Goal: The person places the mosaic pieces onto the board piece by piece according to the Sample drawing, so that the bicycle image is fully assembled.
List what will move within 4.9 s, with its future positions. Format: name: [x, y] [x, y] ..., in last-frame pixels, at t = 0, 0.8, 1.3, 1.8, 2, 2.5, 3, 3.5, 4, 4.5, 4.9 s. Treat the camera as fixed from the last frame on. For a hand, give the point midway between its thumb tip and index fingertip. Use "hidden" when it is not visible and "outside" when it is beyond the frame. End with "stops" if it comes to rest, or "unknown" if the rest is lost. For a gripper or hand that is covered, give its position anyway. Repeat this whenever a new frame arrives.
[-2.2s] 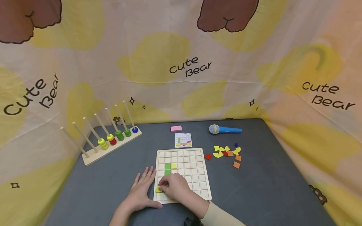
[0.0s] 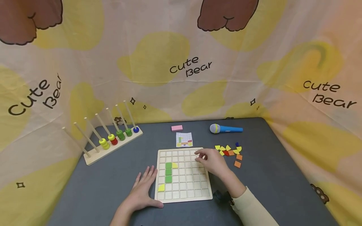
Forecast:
yellow quarter-circle mosaic piece: [217, 148] [217, 148] [217, 147] [216, 147] [213, 147] [201, 155] [182, 168] [171, 180] [168, 186] stops
right hand: [193, 158] [216, 145] [215, 148] [212, 145] [210, 145] [198, 151] [180, 168] [169, 181] [165, 187] stops

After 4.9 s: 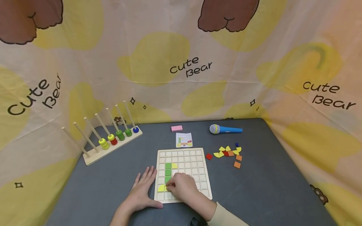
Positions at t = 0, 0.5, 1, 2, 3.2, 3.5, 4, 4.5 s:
yellow quarter-circle mosaic piece: [217, 154] [217, 154] [217, 154] [217, 154] [215, 151] [211, 153] [197, 162] [185, 173]
right hand: [164, 188] [163, 189] [172, 176] [207, 154] [213, 153] [207, 154] [195, 163] [183, 173]

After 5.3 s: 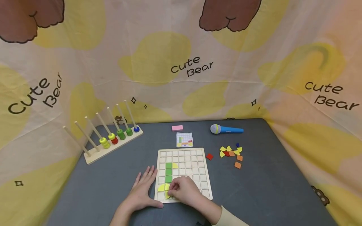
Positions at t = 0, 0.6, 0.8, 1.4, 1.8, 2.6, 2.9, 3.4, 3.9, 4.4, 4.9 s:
yellow quarter-circle mosaic piece: [222, 154] [222, 154] [222, 154] [222, 154] [221, 154] [221, 154] [221, 153] [220, 155] [210, 156] [197, 162] [182, 174]
right hand: [167, 194] [165, 194] [168, 191] [189, 167] [203, 157] [218, 155] [219, 156] [218, 157] [208, 158] [193, 164] [177, 175]

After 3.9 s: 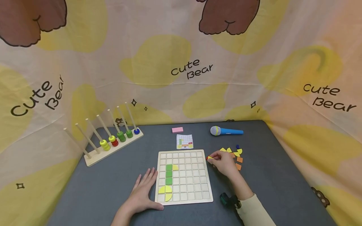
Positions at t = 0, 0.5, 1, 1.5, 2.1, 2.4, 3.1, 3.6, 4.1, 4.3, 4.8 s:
yellow quarter-circle mosaic piece: [210, 158] [197, 163] [182, 175] [165, 186] [159, 193] [160, 195] stops
right hand: [208, 159] [194, 165] [178, 177] [163, 188] [156, 196] [156, 197] [158, 198] [164, 196] [172, 185] [181, 175] [201, 159]

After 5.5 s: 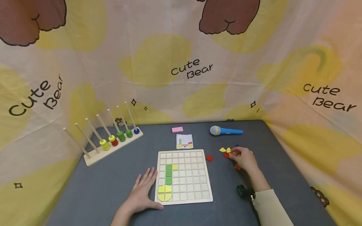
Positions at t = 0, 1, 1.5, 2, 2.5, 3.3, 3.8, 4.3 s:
orange square mosaic piece: [231, 155] [232, 156] [220, 156] [192, 172] [176, 184] [175, 188] stops
right hand: [229, 155] [231, 158] [219, 156] [190, 172] [175, 184] [173, 187] [184, 178] [217, 165]

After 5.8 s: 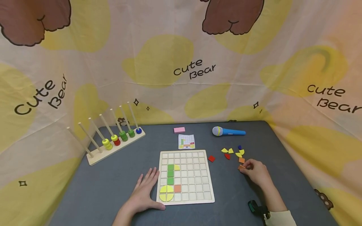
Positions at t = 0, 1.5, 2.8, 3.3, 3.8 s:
orange square mosaic piece: [241, 168] [185, 186] stops
right hand: [241, 169] [181, 186] [189, 180] [217, 159] [239, 157]

